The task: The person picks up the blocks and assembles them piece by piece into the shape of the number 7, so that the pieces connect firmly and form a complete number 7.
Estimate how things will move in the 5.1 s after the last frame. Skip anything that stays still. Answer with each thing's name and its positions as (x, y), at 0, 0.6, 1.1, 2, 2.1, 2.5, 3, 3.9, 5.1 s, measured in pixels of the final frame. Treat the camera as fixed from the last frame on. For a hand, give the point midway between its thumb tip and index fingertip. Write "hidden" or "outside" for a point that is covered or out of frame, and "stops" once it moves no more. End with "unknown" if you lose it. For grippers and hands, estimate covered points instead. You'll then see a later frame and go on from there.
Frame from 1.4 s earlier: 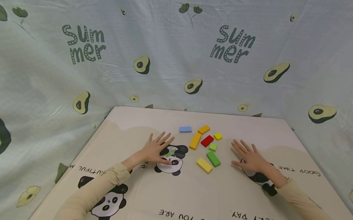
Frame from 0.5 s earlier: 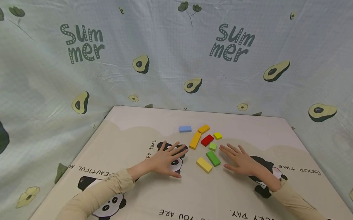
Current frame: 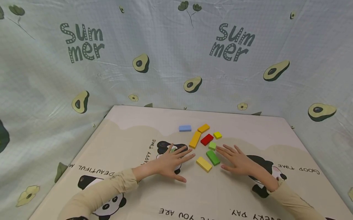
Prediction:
left hand: (188, 168) (195, 171) (198, 172) (201, 170) (201, 169) (203, 168) (205, 169) (205, 169) (203, 172)

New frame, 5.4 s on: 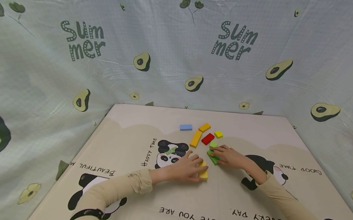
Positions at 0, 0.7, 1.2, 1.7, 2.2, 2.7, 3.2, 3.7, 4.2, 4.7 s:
pale yellow rectangular block: (204, 171) (203, 179) (205, 185) stops
left hand: (203, 174) (202, 183) (204, 187) stops

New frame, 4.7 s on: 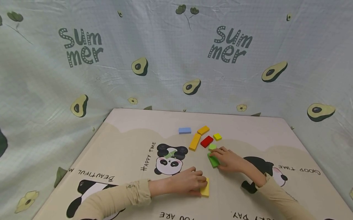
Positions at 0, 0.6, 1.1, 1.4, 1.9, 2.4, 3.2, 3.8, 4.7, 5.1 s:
green rectangular block: (213, 160) (214, 162) (212, 164) (211, 165) (208, 167) (207, 169) stops
right hand: (211, 161) (211, 163) (209, 165) (207, 165) (205, 168) (203, 170) (203, 171) (203, 172) (204, 169) (206, 163)

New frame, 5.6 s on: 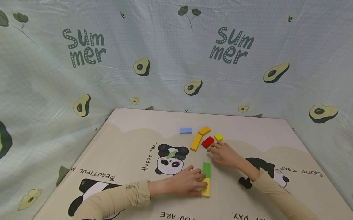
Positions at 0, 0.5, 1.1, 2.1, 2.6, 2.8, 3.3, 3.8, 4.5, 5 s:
red rectangular block: (208, 142) (207, 143) (207, 142) (206, 143) (206, 143) (206, 144) (206, 146) (207, 148) (206, 153) (206, 155)
right hand: (207, 156) (205, 146) (203, 143) (203, 144) (203, 144) (202, 145) (202, 147) (203, 151) (203, 155) (202, 157)

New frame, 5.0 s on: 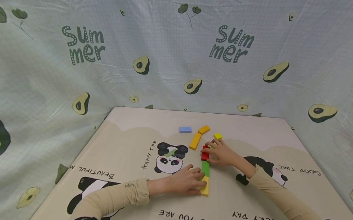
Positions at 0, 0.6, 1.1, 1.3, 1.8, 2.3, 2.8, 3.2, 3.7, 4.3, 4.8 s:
left hand: (201, 190) (201, 190) (201, 190) (201, 189) (202, 182) stops
right hand: (201, 156) (202, 157) (202, 157) (202, 157) (204, 155) (206, 155) (207, 153) (206, 152) (203, 146) (196, 142) (192, 143)

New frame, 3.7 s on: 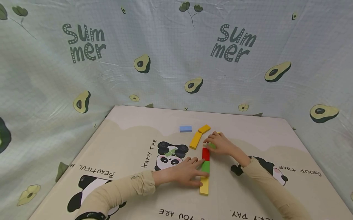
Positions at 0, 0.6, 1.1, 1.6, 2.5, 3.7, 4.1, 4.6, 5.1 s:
long orange-yellow block: (196, 140) (196, 140) (195, 141) (195, 141) (195, 141) (196, 140) (197, 140) (201, 142) (203, 142)
right hand: (203, 146) (196, 142) (193, 143) (192, 143) (191, 143) (191, 143) (193, 142) (196, 143) (199, 144)

